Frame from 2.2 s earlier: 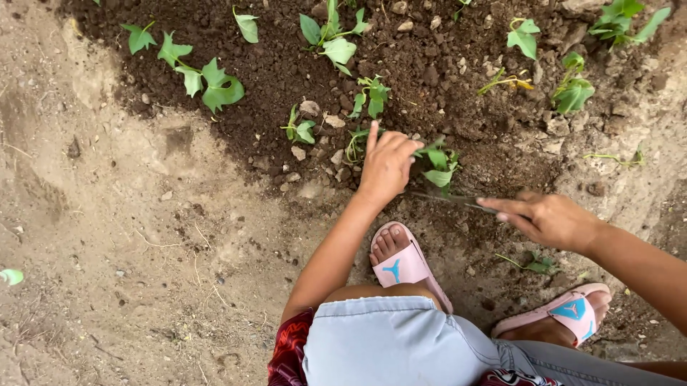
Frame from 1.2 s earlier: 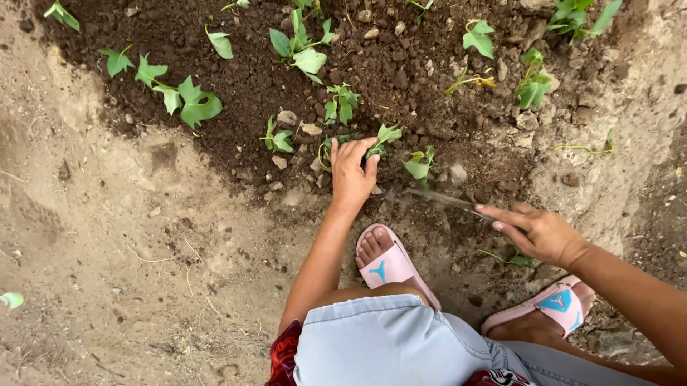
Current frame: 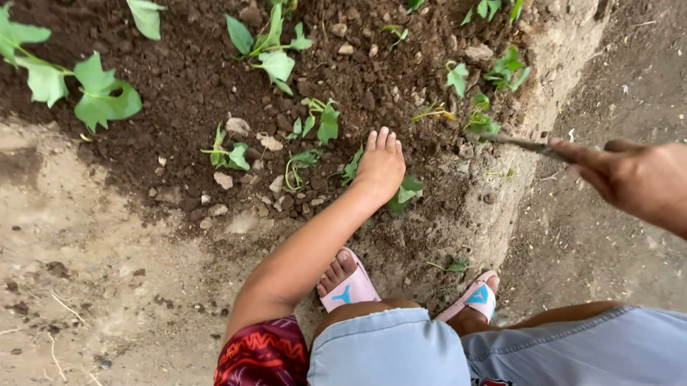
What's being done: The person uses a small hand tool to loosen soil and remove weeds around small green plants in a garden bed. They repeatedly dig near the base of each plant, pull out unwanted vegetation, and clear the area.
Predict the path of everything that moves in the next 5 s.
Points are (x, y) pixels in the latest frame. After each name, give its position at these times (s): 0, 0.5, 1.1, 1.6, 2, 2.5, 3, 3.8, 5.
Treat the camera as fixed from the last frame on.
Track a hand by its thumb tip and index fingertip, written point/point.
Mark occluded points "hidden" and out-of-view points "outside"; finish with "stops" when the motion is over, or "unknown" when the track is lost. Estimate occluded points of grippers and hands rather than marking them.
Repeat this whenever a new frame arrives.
metal knife: (534, 148) (520, 194) hidden hidden hidden hidden (465, 124) (489, 148) (512, 103)
left hand: (397, 161)/(400, 141) (372, 169)/(388, 156) (398, 156)/(395, 111) (418, 137)/(410, 97) (425, 156)/(424, 99) (406, 154)/(408, 104) (409, 155)/(396, 98) (418, 158)/(391, 110) (440, 135)/(439, 91)
right hand: (571, 174)/(553, 140) (558, 207)/(532, 182) (462, 164)/(450, 152) (460, 165)/(448, 142) (476, 170)/(462, 140) (496, 188)/(478, 153) (485, 174)/(470, 151) (507, 194)/(495, 155) (533, 123)/(511, 99)

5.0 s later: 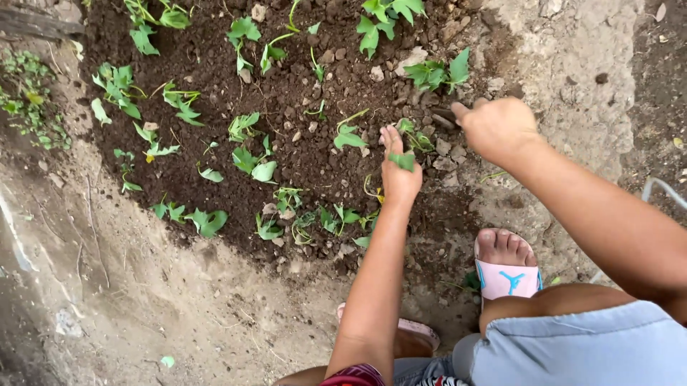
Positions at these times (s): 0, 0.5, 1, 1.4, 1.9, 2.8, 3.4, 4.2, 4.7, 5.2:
metal knife: (448, 114) (453, 129) (448, 131) (447, 110) (449, 131) (442, 126) (445, 109) (482, 135) (464, 122) (456, 129)
left hand: (408, 164)/(387, 127) (415, 172)/(395, 136) (419, 168)/(401, 136) (420, 177)/(406, 142) (423, 173)/(407, 149) (424, 179)/(407, 148) (425, 178)/(407, 146) (427, 174)/(403, 148) (424, 175)/(400, 142) (420, 180)/(401, 145)
right hand: (486, 124)/(452, 106) (492, 146)/(475, 125) (482, 148)/(469, 133) (485, 130)/(473, 109) (480, 146)/(469, 129) (484, 136)/(464, 115) (482, 122)/(471, 104) (544, 147)/(515, 117) (509, 148)/(476, 117) (515, 147)/(482, 133)

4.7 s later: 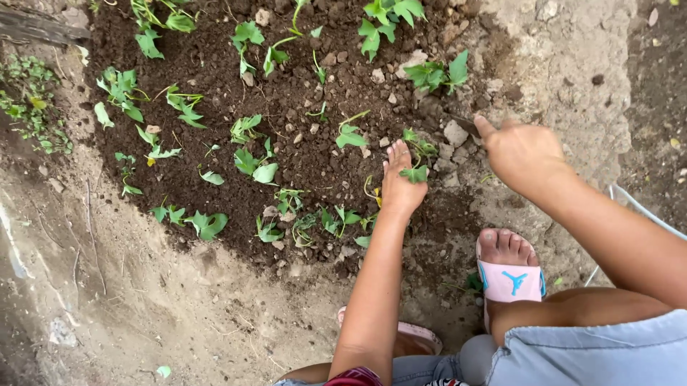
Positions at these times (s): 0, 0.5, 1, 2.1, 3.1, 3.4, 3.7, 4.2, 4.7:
metal knife: (464, 120) (457, 127) (467, 116) (464, 111) (436, 109) (418, 101) (424, 99) (397, 91) (414, 101)
right hand: (508, 145)/(476, 116) (515, 144)/(482, 130) (486, 130)/(465, 121) (500, 124)/(493, 114) (500, 130)/(456, 102) (450, 124)/(436, 108) (462, 118)/(451, 102) (449, 110)/(412, 86) (460, 119)/(424, 97)

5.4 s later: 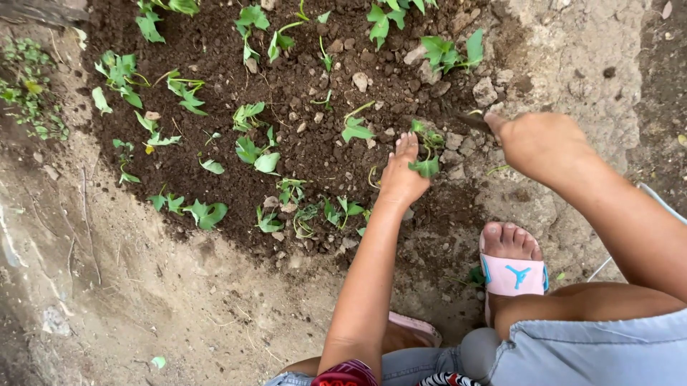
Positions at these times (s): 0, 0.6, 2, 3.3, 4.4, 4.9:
metal knife: (472, 122) (459, 98) (446, 114) (438, 105) (435, 126) (439, 99)
left hand: (428, 175)/(414, 135) (441, 177)/(418, 144) (438, 178)/(423, 147) (438, 177)/(421, 145) (445, 182)/(421, 148) (441, 177)/(421, 147)
right hand: (525, 137)/(493, 114) (496, 146)/(484, 109) (487, 138)/(471, 118) (482, 134)/(464, 108) (476, 149)/(453, 129) (483, 128)/(465, 102)

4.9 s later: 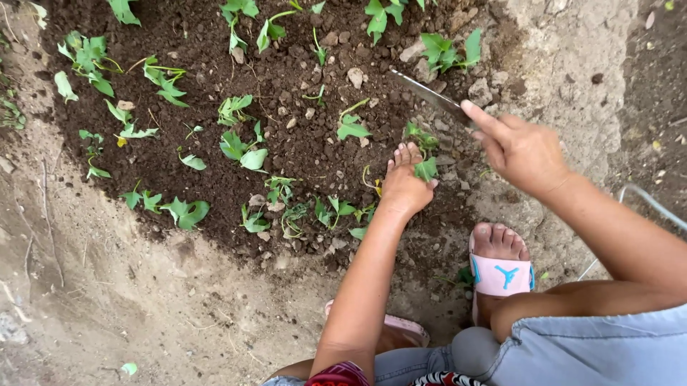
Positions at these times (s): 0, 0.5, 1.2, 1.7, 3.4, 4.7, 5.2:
metal knife: (438, 101) (464, 133) (456, 146) (472, 147) (302, 223) (255, 151) (242, 156)
left hand: (434, 179)/(415, 148) (432, 181)/(415, 148) (439, 186)/(414, 154) (406, 177)/(401, 143) (269, 207)/(245, 175) (228, 172)/(207, 160) (226, 167)/(208, 155)
right hand: (480, 131)/(465, 105) (498, 162)/(487, 136) (491, 195)/(475, 161) (491, 198)/(495, 151) (329, 279)/(310, 232) (269, 168)/(266, 143) (257, 177)/(250, 155)

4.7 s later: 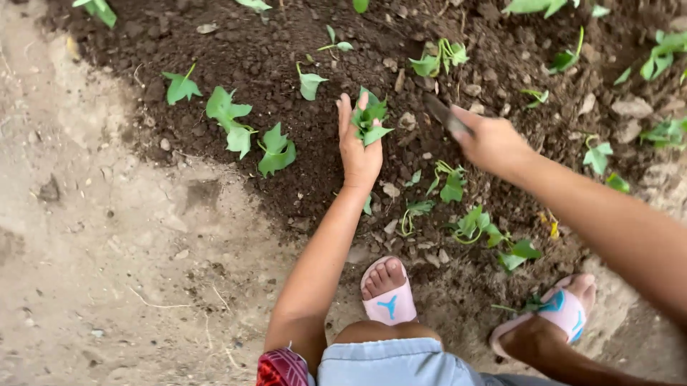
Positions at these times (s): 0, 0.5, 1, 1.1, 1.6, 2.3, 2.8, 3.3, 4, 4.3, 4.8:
metal knife: (447, 117) (430, 115) (452, 126) (442, 144) (415, 179) (381, 177) (367, 155) (383, 173) (369, 191) (349, 166) (323, 156)
left hand: (377, 122)/(347, 91) (373, 114)/(358, 86) (381, 105)/(374, 80) (386, 104)/(379, 80) (363, 103)/(368, 82) (330, 109)/(336, 93) (318, 123)/(316, 100) (352, 185)/(349, 173) (328, 186)/(321, 168) (337, 190)/(319, 161) (324, 166)/(284, 144)
right hand: (469, 147)/(465, 115) (444, 151)/(438, 119) (477, 160)/(476, 133) (461, 176)/(455, 146) (496, 214)/(443, 186) (415, 204)/(397, 185) (388, 187)/(372, 159) (404, 198)/(391, 178) (395, 221)/(383, 193) (360, 189)/(349, 163) (334, 169)/(328, 145)

